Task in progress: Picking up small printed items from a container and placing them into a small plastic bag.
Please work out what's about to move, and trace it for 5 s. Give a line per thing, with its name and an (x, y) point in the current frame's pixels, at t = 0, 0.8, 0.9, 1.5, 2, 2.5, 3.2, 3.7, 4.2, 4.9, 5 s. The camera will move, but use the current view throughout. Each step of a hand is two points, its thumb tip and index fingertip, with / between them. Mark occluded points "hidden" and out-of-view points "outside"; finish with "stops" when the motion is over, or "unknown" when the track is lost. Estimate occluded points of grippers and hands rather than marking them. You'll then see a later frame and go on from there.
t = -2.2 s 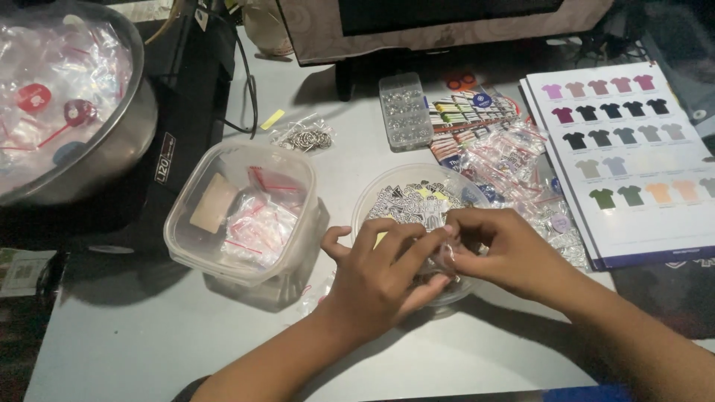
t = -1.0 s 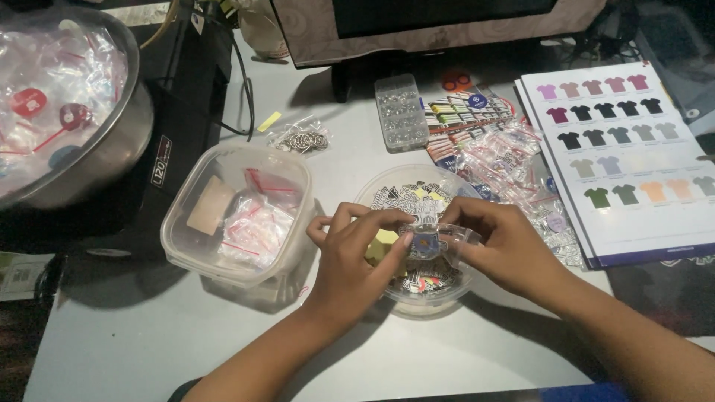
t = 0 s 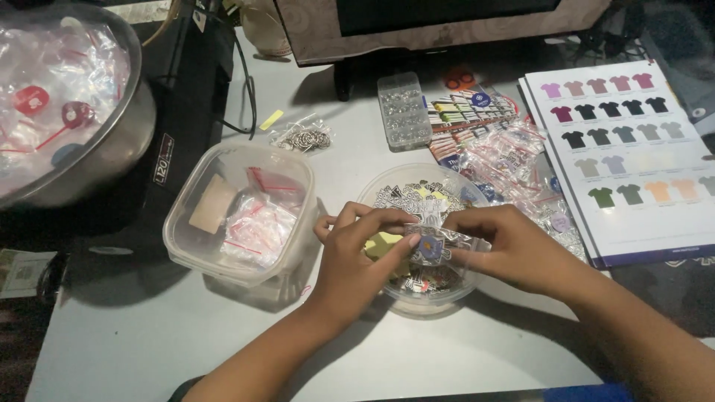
small clear zip bag with blue item: (435, 246) (441, 241) (442, 240) (434, 229) (428, 223) (428, 222) (542, 164) (530, 181) (519, 196) stops
left hand: (418, 241)/(411, 222) (419, 249)/(415, 224) (419, 250)/(412, 228) (410, 243)/(401, 228) (406, 233)/(397, 221) (413, 238)/(400, 225) (402, 241)/(401, 221) (355, 266)/(329, 288) (330, 309)/(337, 300) (417, 251)/(418, 230) (416, 250)/(417, 228)
right hand: (440, 257)/(437, 245) (439, 251)/(451, 242) (438, 253)/(447, 242) (447, 242)/(445, 237) (443, 236)/(431, 226) (446, 228)/(445, 222) (564, 138)/(551, 144) (528, 148)/(548, 114) (471, 278)/(472, 265) (430, 265)/(439, 242) (427, 261)/(437, 236)

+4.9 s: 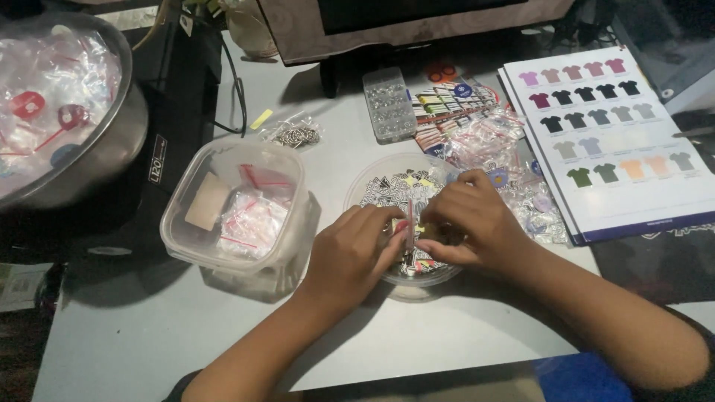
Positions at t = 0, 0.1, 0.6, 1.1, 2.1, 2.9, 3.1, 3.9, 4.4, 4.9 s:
left hand: (403, 233)/(403, 212) (402, 231)/(402, 210) (394, 220)/(384, 194) (419, 245)/(405, 234) (420, 237)/(411, 198) (418, 237)/(402, 208) (412, 234)/(404, 206) (404, 230)/(393, 202) (405, 231)/(392, 202) (408, 235)/(398, 196)
right hand: (416, 244)/(424, 224) (413, 241)/(422, 218) (426, 211)/(424, 207) (418, 232)/(422, 231) (424, 230)/(427, 223) (410, 252)/(418, 218) (418, 240)/(413, 228) (421, 237)/(417, 193) (444, 195)/(429, 186) (431, 205)/(427, 197)

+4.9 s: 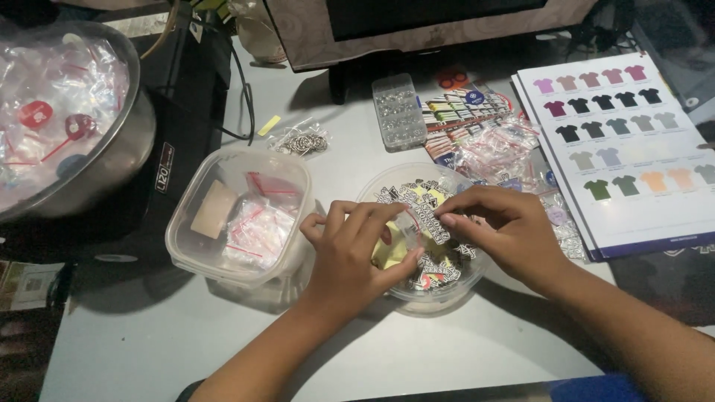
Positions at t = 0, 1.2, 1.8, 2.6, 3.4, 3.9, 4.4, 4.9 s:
small clear zip bag with red item: (408, 229) (420, 241) (423, 253) (427, 249) (415, 213) (430, 234) (426, 224) (439, 228)
black-and-white printed sticker: (433, 226) (439, 224) (437, 230) (442, 225) (427, 195) hidden hidden hidden
left hand: (417, 251)/(408, 210) (420, 253)/(416, 222) (432, 264)/(416, 228) (443, 258)/(424, 215) (426, 233)/(414, 185) (437, 241)/(435, 200) (435, 238)/(420, 199) (437, 243)/(432, 208)
right hand: (441, 219)/(438, 211) (436, 240)/(440, 210) (431, 248)/(424, 216) (432, 239)/(424, 236) (435, 222)/(421, 209) (430, 233)/(424, 228) (427, 227)/(417, 209) (426, 226)/(435, 228)

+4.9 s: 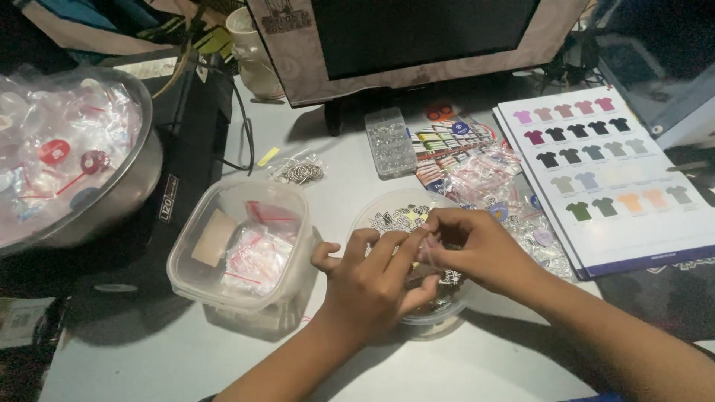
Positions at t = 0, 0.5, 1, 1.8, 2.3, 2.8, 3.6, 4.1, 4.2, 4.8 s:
small clear zip bag with red item: (428, 252) (401, 235) (396, 236) (397, 239) (396, 235) (406, 237) (401, 235) (404, 237) (405, 236) (409, 240)
black-and-white printed sticker: hidden hidden hidden (427, 195) (421, 206) (415, 212) (410, 211) (415, 208) stops
left hand: (426, 266)/(420, 233) (409, 254)/(396, 215) (406, 250)/(391, 217) (405, 251)/(390, 219) (403, 251)/(390, 216) (408, 253)/(402, 216) (391, 236)/(394, 210) (393, 235)/(396, 224) (394, 235)/(398, 225) (401, 237)/(405, 228)
right hand: (417, 251)/(425, 253) (423, 244)/(423, 226) (430, 222)/(425, 216) (437, 204)/(435, 204) (437, 211)/(430, 208) (424, 229)/(419, 219) (418, 236)/(414, 230) (423, 241)/(418, 233) (424, 242)/(417, 234) (416, 245)/(416, 227)

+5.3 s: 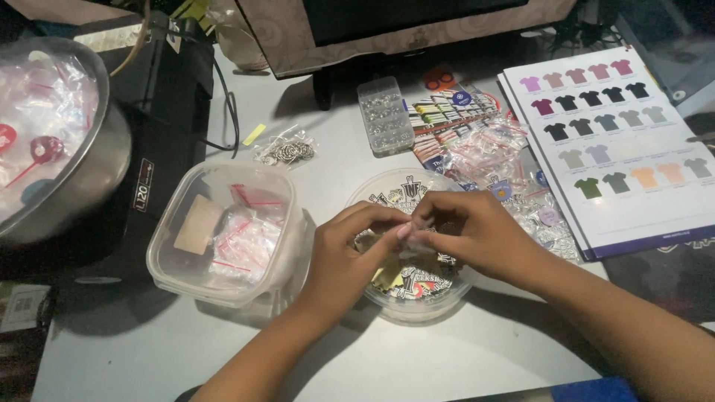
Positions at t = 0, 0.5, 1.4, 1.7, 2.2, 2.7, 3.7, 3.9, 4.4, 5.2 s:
small clear zip bag with red item: (411, 231) (412, 229) (411, 229) (414, 232) (400, 212) (402, 217) (393, 214) (387, 215) (383, 218) (399, 232)
black-and-white printed sticker: (411, 191) (411, 191) (411, 191) (411, 191) hidden hidden hidden hidden (424, 201) (426, 210)
left hand: (410, 232)/(410, 217) (397, 223)/(400, 213) (401, 230)/(402, 218) (404, 234)/(406, 221) (377, 212)/(380, 201) (374, 217)/(388, 185) (372, 213)/(392, 193) (393, 225)/(392, 188) (406, 235)/(390, 190) (422, 254)/(411, 205)
right hand: (404, 245)/(409, 231) (419, 227)/(425, 222) (422, 231)/(412, 220) (419, 229)/(417, 223) (426, 213)/(423, 194) (436, 228)/(425, 188) (418, 220)/(415, 207) (419, 219)/(419, 214) (430, 196)/(423, 187) (419, 234)/(417, 182)

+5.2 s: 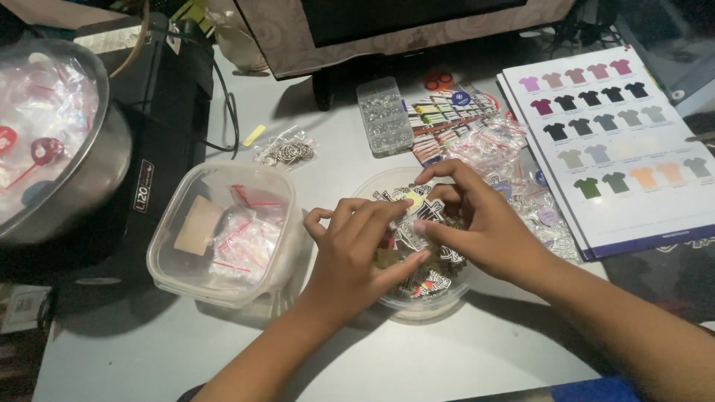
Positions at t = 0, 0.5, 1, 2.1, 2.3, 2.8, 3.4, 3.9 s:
small clear zip bag with red item: (399, 233) (409, 239) (415, 240) (409, 220) (412, 218) (414, 227) (410, 218) (507, 149)
black-and-white printed sticker: (426, 211) (429, 220) (425, 228) (408, 214) (411, 213) (412, 223) (408, 214) (501, 152)
left hand: (422, 255)/(411, 206) (425, 252)/(413, 211) (427, 253)/(413, 214) (388, 223)/(381, 185) (393, 225)/(386, 187) (397, 227)/(389, 186) (389, 222)/(384, 213) (392, 238)/(401, 223)
right hand: (419, 235)/(417, 183) (421, 235)/(409, 191) (417, 239)/(398, 231) (429, 227)/(429, 218) (430, 224)/(432, 219) (425, 230)/(431, 219) (430, 226)/(425, 202) (530, 131)/(526, 126)

